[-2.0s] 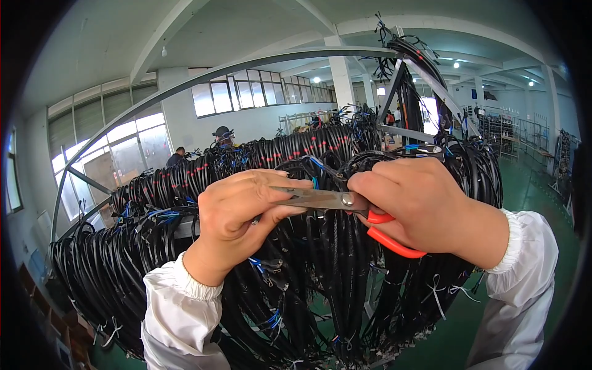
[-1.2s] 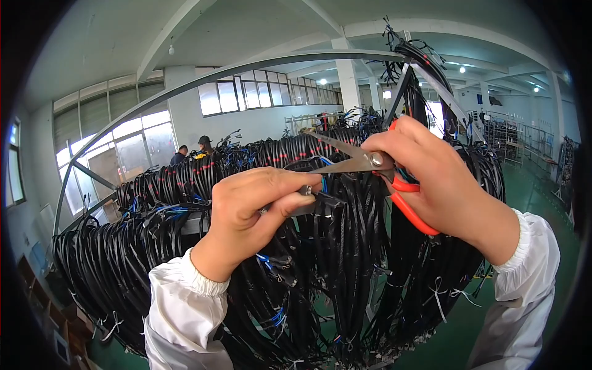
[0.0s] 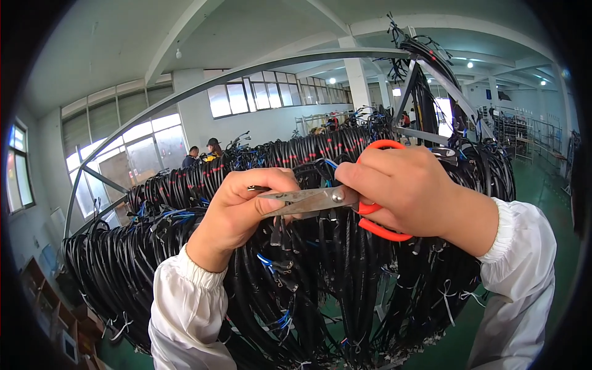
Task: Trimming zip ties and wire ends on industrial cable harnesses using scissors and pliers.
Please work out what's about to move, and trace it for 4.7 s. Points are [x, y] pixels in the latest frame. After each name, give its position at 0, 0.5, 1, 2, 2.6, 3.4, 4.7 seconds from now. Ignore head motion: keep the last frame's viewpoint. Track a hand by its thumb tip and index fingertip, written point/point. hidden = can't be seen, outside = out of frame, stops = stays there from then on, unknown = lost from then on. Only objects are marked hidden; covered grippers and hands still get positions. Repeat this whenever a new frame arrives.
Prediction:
red-handled scissors: [350, 197] [338, 200] [358, 159] [362, 223] [375, 190] [514, 246] [464, 330]
tied black cable harness bundle with blue wire ends: [276, 277] [272, 279] [274, 279] [281, 290] [283, 289] [263, 264] [271, 268]
left hand: [281, 203]/[296, 201] [272, 206]/[289, 209] [294, 213]/[302, 224] [304, 217]/[306, 212] [319, 218]/[333, 197] [259, 128]/[275, 132] [296, 185]/[299, 185]
right hand: [355, 196]/[362, 184] [341, 201]/[350, 188] [361, 163]/[336, 131] [367, 230]/[379, 218] [372, 202]/[384, 190] [514, 233]/[487, 243] [464, 324]/[451, 331]

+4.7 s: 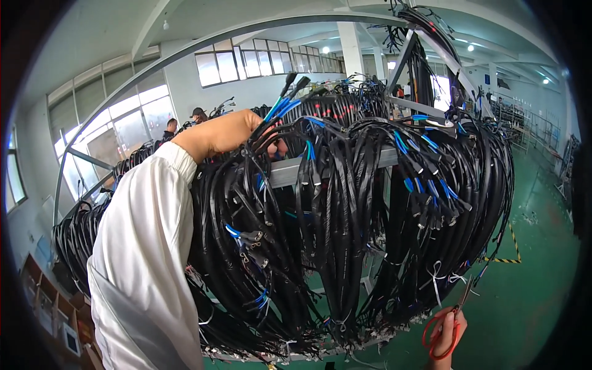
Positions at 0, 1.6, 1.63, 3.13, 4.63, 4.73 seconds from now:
red-handled scissors: [453, 316] [356, 254] [347, 245] [315, 169] [300, 175] [304, 175]
tied black cable harness bundle with blue wire ends: [252, 240] [228, 256] [228, 255] [232, 249] [208, 246] [207, 248]
left hand: [277, 151]/[281, 151] [242, 168]/[246, 154] [242, 169]/[245, 154] [239, 155]/[248, 144] [221, 192]/[231, 197] [217, 190]/[228, 195]
right hand: [454, 311]/[440, 316] [340, 251]/[360, 234] [327, 245]/[349, 232] [291, 161]/[320, 159] [310, 170]/[315, 160] [314, 174]/[319, 165]

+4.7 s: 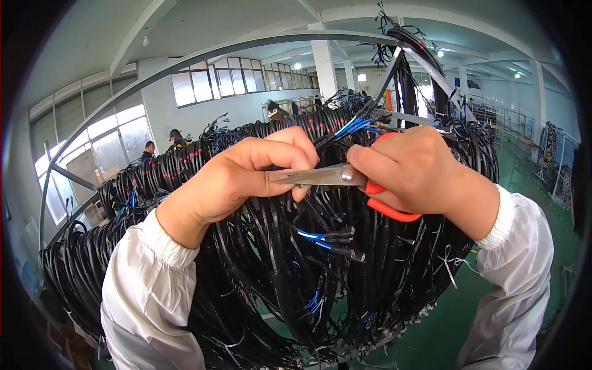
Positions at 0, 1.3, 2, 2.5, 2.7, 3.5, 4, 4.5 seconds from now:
red-handled scissors: [356, 177] [389, 335] [355, 312] [393, 297] [391, 298] [381, 301] [366, 339] [352, 329]
tied black cable harness bundle with blue wire ends: [282, 254] [313, 250] [309, 244] [313, 244] [310, 247] [281, 265] [304, 244] [303, 257]
left hand: [297, 191]/[298, 198] [279, 276]/[274, 278] [332, 256]/[327, 236] [320, 274]/[339, 251] [319, 272]/[343, 250] [265, 306]/[230, 273] [328, 301]/[289, 267] [247, 286]/[247, 237]
right hand: [362, 176]/[371, 166] [370, 339]/[371, 333] [339, 317]/[345, 306] [382, 301]/[375, 276] [382, 303]/[373, 287] [373, 302]/[367, 300] [343, 354]/[352, 332] [342, 314]/[342, 308]

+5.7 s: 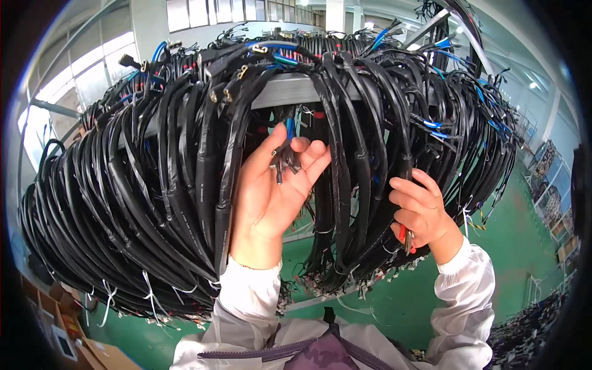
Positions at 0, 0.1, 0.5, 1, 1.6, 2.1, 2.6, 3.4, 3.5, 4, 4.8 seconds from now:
red-handled scissors: [406, 238] [404, 241] [354, 320] [354, 220] [350, 209] [339, 229] [310, 194] [301, 184] [302, 184] [317, 197] [309, 186]
tied black cable harness bundle with blue wire ends: [365, 180] [365, 182] [361, 181] [366, 164] [374, 163] [369, 156] [368, 147] [359, 145] [360, 146] stops
left hand: [274, 126]/[289, 140] [274, 128]/[290, 139] [268, 126]/[287, 135] [281, 124]/[292, 134] [269, 135]/[294, 138] [274, 150]/[293, 143] [267, 142]/[289, 144] [261, 141]/[290, 139] [265, 142]/[291, 139] [268, 133]/[284, 153] [263, 142]/[287, 141]
right hand: [390, 222]/[401, 216] [390, 223]/[400, 216] [323, 300]/[331, 292] [330, 210]/[331, 207] [321, 205]/[337, 193] [322, 222]/[325, 193] [302, 194]/[319, 167] [293, 193]/[312, 176] [295, 190]/[314, 177] [302, 189]/[322, 178] [306, 191]/[324, 167]

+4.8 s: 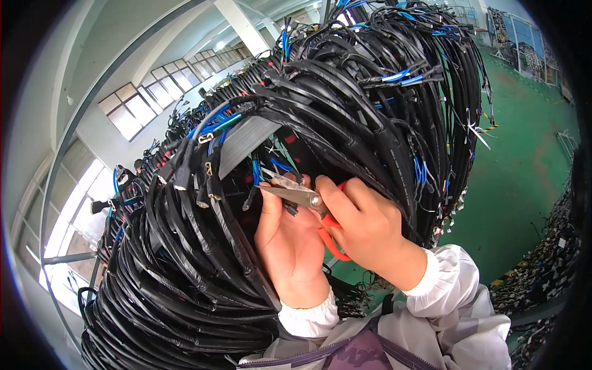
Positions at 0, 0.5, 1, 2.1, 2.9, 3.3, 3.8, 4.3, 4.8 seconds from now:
red-handled scissors: [320, 205] [322, 202] [394, 245] [477, 219] [428, 98] [427, 98] [416, 119] [413, 113] [405, 120]
tied black cable harness bundle with blue wire ends: [342, 143] [348, 137] [357, 144] [375, 152] [385, 167] [390, 161] [377, 159] [375, 164] [370, 161]
left hand: [255, 196]/[275, 181] [259, 189]/[281, 176] [320, 197]/[298, 178] [297, 97]/[252, 56] [328, 114]/[306, 59] [352, 118]/[311, 63] [363, 129]/[342, 129] [360, 129]/[346, 128] [346, 134]/[336, 118]
right hand: [321, 211]/[321, 181] [321, 213]/[323, 181] [352, 259]/[359, 231] [448, 231]/[436, 220] [386, 120]/[384, 105] [392, 114]/[390, 105] [374, 138]/[375, 120] [377, 137]/[374, 121] [384, 144]/[379, 98]

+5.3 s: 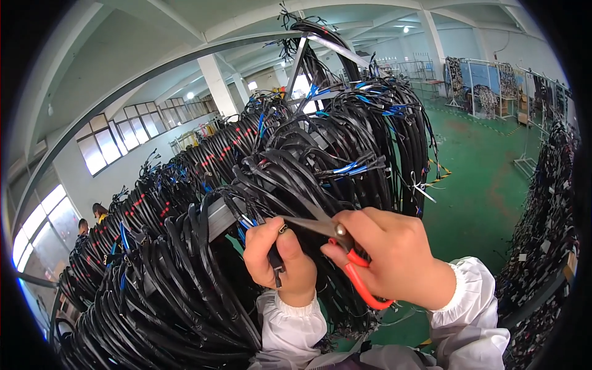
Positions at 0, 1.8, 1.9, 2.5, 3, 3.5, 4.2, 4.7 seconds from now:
red-handled scissors: [344, 240] [319, 257] [320, 257] [431, 319] [421, 284] [410, 303] [398, 309] [392, 310]
tied black cable harness bundle with blue wire ends: [310, 208] [312, 210] [315, 210] [333, 233] [313, 246] stops
tied black cable harness bundle with metal terminals: [199, 282] [199, 282] [199, 282] [199, 282] [199, 282] [227, 329] [209, 338] [208, 333]
left hand: [287, 233]/[271, 225] [274, 241]/[265, 226] [272, 241]/[265, 225] [305, 232]/[300, 222] outside [161, 272]/[143, 209] [160, 252]/[153, 245] [163, 244]/[157, 240]
right hand: [335, 247]/[347, 232] [317, 267]/[334, 242] [316, 268]/[333, 246] [435, 321]/[410, 318] [427, 283]/[402, 296] [417, 305]/[392, 311] [396, 312]/[385, 315] [389, 314]/[381, 318]

